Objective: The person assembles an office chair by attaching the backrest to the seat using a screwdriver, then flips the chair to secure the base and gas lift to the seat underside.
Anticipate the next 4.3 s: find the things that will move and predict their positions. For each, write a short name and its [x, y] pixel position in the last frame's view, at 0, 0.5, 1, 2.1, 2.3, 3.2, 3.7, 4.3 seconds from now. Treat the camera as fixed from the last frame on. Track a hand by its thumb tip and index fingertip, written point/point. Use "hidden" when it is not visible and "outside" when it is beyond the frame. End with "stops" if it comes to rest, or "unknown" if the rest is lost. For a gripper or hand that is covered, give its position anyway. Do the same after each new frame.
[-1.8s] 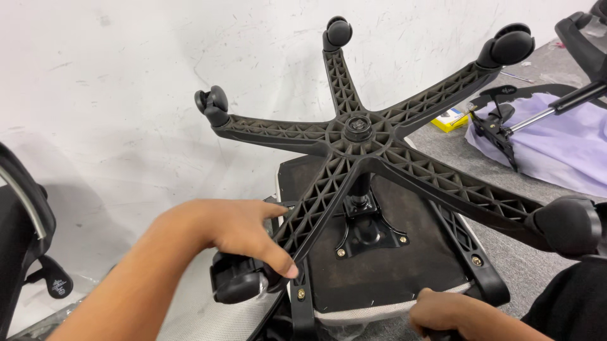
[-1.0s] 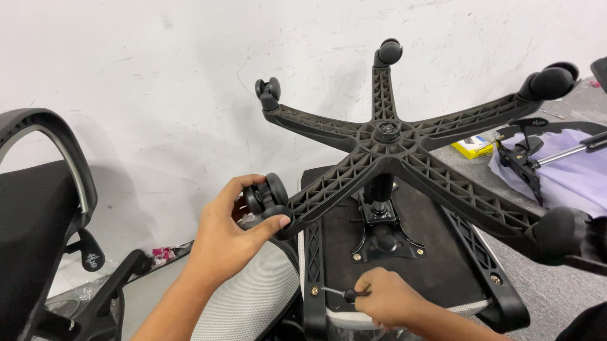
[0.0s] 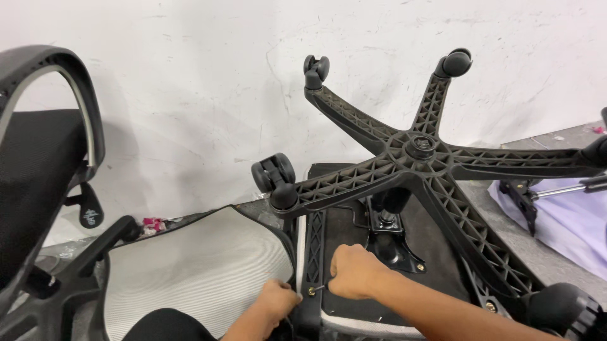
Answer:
black-handled screwdriver: [330, 285] [321, 278] [320, 281] [323, 277] [325, 277] [324, 276] [331, 272] [333, 268]
left hand: [297, 296]/[287, 289] [318, 293]/[295, 299] [317, 294]/[294, 304] [310, 292]/[304, 286] [312, 293]/[308, 292] [307, 302]/[303, 290] [305, 302]/[300, 288] [310, 305]/[300, 287]
right hand: [338, 285]/[338, 275] [338, 272]/[345, 264] [336, 276]/[350, 269] [336, 276]/[345, 272] [337, 279]/[340, 271] [338, 282]/[345, 273] [346, 279]/[341, 268] [330, 261]/[344, 265]

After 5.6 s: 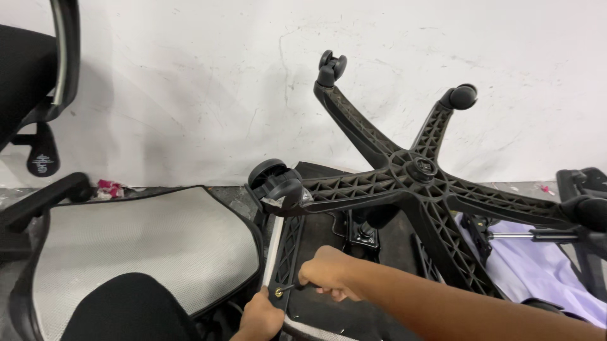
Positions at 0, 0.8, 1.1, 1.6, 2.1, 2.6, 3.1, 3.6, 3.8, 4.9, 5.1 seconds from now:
black-handled screwdriver: [300, 283] [285, 281] [291, 272] [293, 270] [299, 258] [303, 257] [306, 257] [300, 257] [300, 256] [308, 263] [307, 262]
left hand: [272, 313]/[260, 286] [280, 311]/[261, 284] [278, 311]/[266, 291] [280, 310]/[263, 287] [280, 310]/[267, 291] [280, 309]/[264, 287] [257, 296]/[252, 288] [269, 276]/[271, 271] [266, 266]/[268, 261] [270, 298]/[265, 298] [266, 301]/[263, 303]
right hand: [302, 281]/[314, 285] [295, 290]/[298, 281] [300, 274]/[303, 254] [294, 274]/[303, 253] [291, 262]/[304, 245] [301, 261]/[301, 231] [303, 254]/[312, 229] [305, 258]/[299, 236] [307, 259]/[302, 232] [312, 258]/[313, 232] [313, 256]/[315, 234]

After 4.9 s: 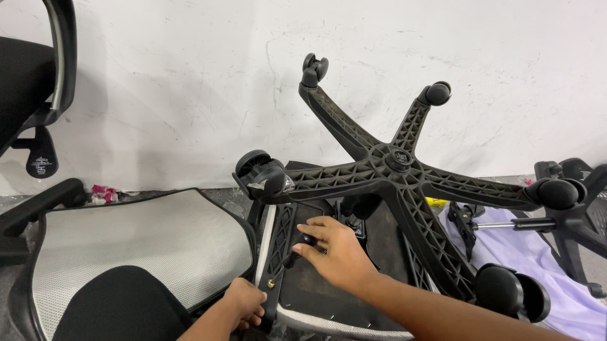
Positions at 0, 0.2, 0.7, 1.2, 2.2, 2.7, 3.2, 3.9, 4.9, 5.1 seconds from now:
left hand: [263, 295]/[258, 296] [259, 299]/[257, 302] [262, 298]/[260, 303] [264, 315]/[251, 299] [263, 335]/[248, 303] [264, 327]/[250, 300] [266, 321]/[255, 296] [265, 324]/[255, 297] [263, 322]/[253, 298] [261, 323]/[252, 298]
right hand: [298, 250]/[297, 226] [298, 249]/[300, 227] [295, 245]/[296, 223] [292, 239]/[289, 218] [285, 241]/[287, 222] [296, 233]/[298, 222] [298, 234]/[298, 219] [295, 233]/[298, 217] [294, 237]/[298, 217] [304, 236]/[305, 218]

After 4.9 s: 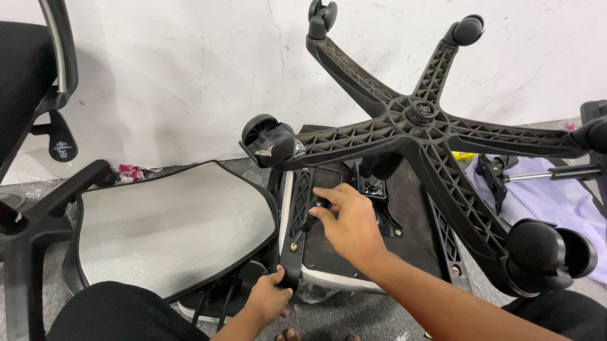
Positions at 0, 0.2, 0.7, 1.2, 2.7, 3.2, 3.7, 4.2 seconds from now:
black-handled screwdriver: [311, 219] [315, 219] [308, 217] [305, 221] [301, 218] [307, 215] [315, 212] [346, 220]
left hand: [289, 292]/[278, 270] [287, 294]/[278, 270] [287, 294]/[278, 270] [286, 301]/[276, 269] [287, 307]/[274, 265] [289, 303]/[276, 264] [290, 301]/[277, 262] [288, 290]/[276, 265]
right hand: [313, 210]/[316, 188] [324, 209]/[324, 189] [313, 210]/[311, 187] [304, 212]/[306, 191] [302, 208]/[303, 184] [309, 205]/[311, 182] [318, 202]/[327, 187] [378, 209]/[380, 202]

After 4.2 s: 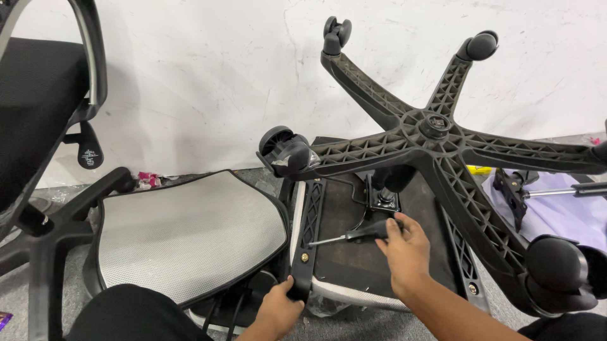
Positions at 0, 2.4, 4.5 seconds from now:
black-handled screwdriver: [358, 234] outside [483, 18]
office chair seat with five-wheel base: [394, 179] outside [446, 84]
left hand: [300, 304]/[287, 278] [313, 48]/[309, 79] [230, 39]/[224, 61]

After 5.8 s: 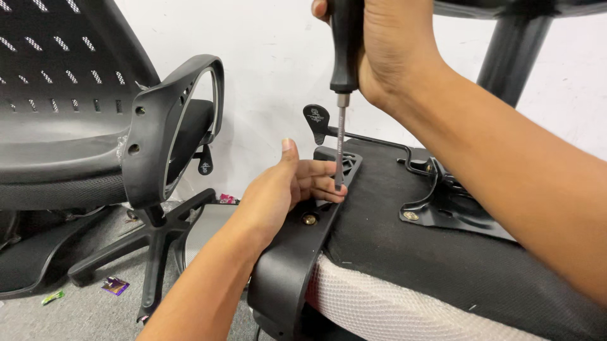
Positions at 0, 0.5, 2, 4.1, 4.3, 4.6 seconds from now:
black-handled screwdriver: [344, 81] [333, 87] [309, 95] hidden hidden [414, 100]
office chair seat with five-wheel base: [474, 156] [488, 165] [510, 146] [501, 144] stops
left hand: [289, 137]/[339, 171] [288, 142]/[335, 163] [295, 120]/[334, 165] [404, 160]/[409, 158] [426, 170]/[417, 166] [430, 162]/[424, 165]
right hand: outside outside/[342, 20] outside/[297, 18] unknown

